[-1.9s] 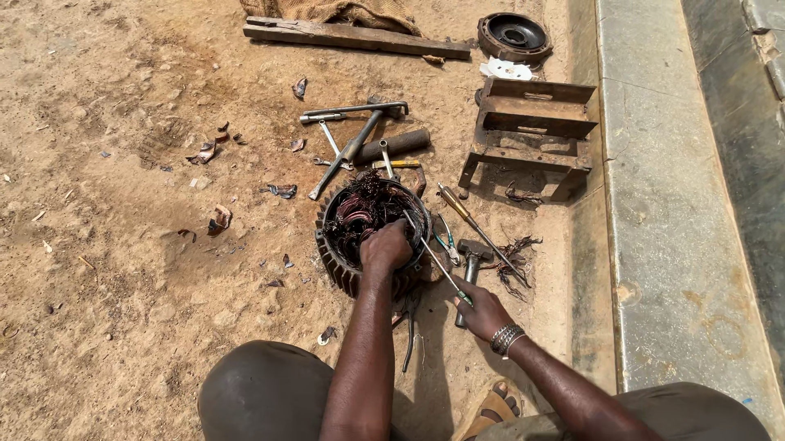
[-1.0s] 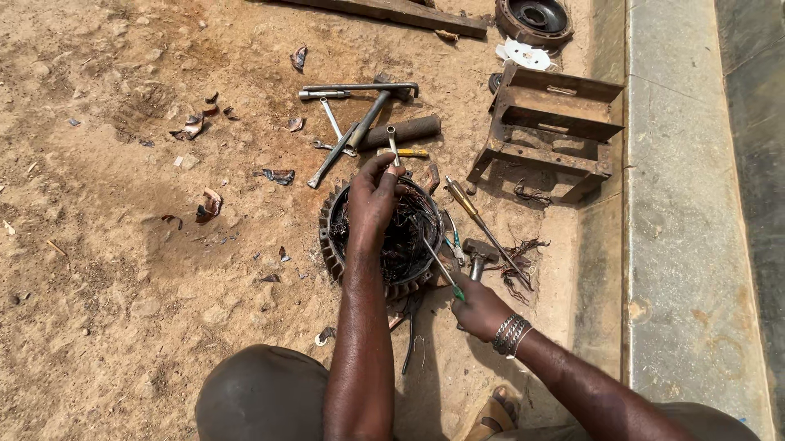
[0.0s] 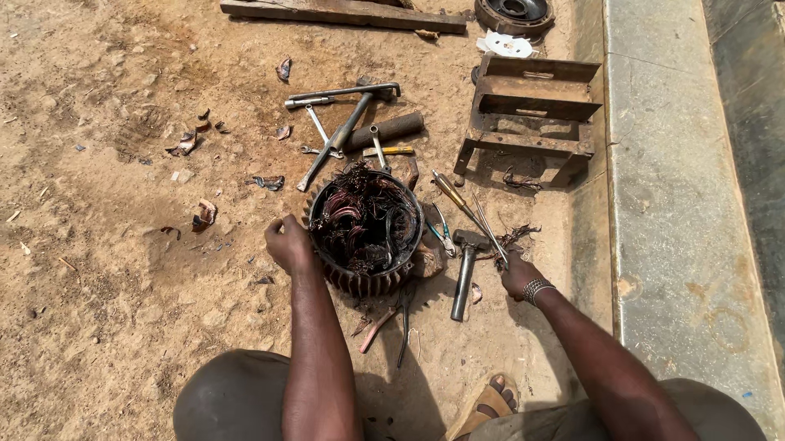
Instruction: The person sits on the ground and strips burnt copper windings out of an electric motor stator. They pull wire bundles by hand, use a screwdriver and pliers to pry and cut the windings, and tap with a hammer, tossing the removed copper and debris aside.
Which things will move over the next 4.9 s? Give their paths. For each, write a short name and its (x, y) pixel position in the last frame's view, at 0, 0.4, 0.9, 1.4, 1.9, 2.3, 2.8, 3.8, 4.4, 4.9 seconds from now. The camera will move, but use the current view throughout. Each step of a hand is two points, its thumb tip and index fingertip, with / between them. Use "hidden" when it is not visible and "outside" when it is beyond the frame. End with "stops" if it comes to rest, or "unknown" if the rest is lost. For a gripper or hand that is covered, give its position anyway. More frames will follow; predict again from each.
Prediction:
green-handled screwdriver: (493, 243) (479, 294) stops
teal-handled pliers: (444, 235) (444, 235) (451, 232) (459, 229) (466, 226) (443, 175) (426, 219) (423, 226) hidden hidden
left hand: (291, 216)/(282, 219) (268, 280)/(288, 262) (262, 246)/(293, 240) (259, 243)/(284, 241) (260, 222)/(250, 220) (412, 161)/(417, 184) (411, 176)/(409, 161) (440, 201)/(414, 175) (444, 239)/(408, 181) (432, 220)/(422, 198)
right hand: (492, 276)/(493, 264) (405, 156)/(404, 151) (433, 179)/(431, 180) (445, 243)/(448, 235) (471, 194)/(475, 203) (485, 155)/(487, 156) (440, 234)/(443, 230) (428, 234)/(429, 224) (416, 197)/(398, 188) (405, 208)/(390, 210)

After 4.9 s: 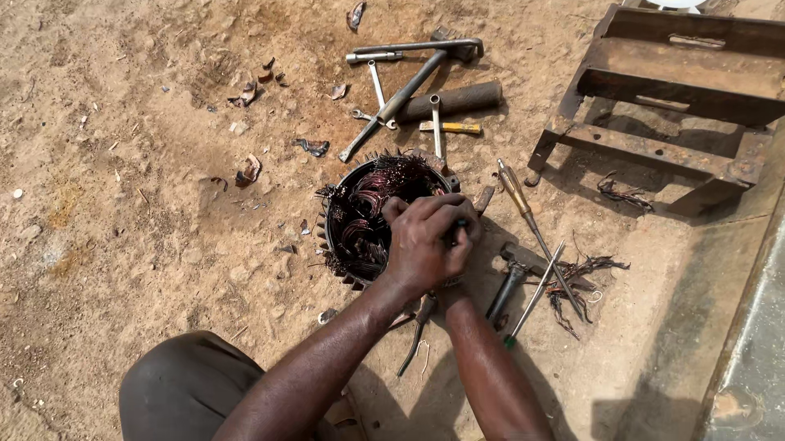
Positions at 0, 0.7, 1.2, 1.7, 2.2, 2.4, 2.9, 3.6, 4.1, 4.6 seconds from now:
teal-handled pliers: hidden (542, 223) (533, 209) (475, 250) hidden hidden hidden hidden hidden hidden
motor stator with burnt copper windings: (386, 223) (388, 218) (389, 219) (398, 220) (406, 224) (408, 225) (411, 222) (401, 220) (395, 219) (405, 225)
long yellow-handled screwdriver: (537, 233) (537, 233) (537, 233) (529, 220) (538, 228) (559, 211) (545, 219) (524, 230) stops
left hand: (467, 232)/(461, 202) (396, 230)/(407, 211) (368, 305)/(396, 294) (425, 260)/(426, 262) (440, 267)/(435, 266) (440, 271)/(438, 275) (446, 264)/(447, 265) (449, 261)/(442, 248) (435, 246)/(428, 234) (334, 197)/(336, 200)
right hand: (450, 202)/(431, 201) (578, 175)/(576, 187) (537, 159)/(537, 173) (519, 227)/(531, 215) (542, 238)/(549, 225) (557, 222)/(565, 215) (536, 316)/(559, 313) (462, 262)/(461, 224) (446, 254)/(440, 220) (443, 247)/(443, 227)

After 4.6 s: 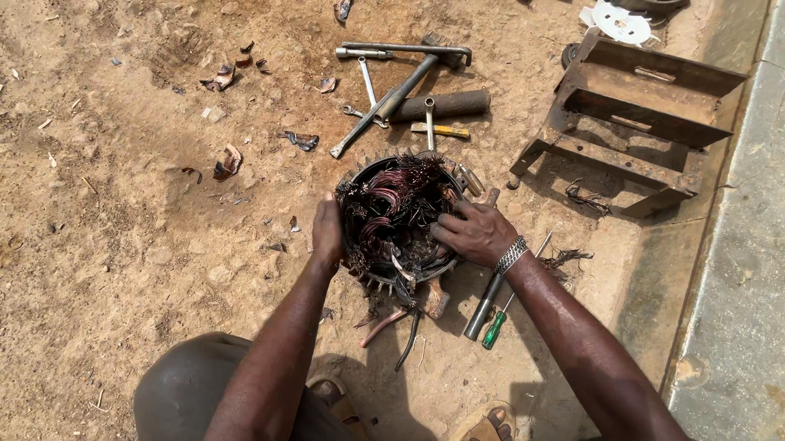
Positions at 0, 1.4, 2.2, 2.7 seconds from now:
teal-handled pliers: hidden hidden (512, 204) (471, 226)
left hand: (326, 194)/(321, 197) (310, 199)/(323, 202) (494, 199)/(506, 175) (458, 173)/(456, 149)
right hand: (438, 245)/(438, 226) (467, 242)/(474, 235) (496, 209)/(502, 199) (466, 230)/(476, 232)

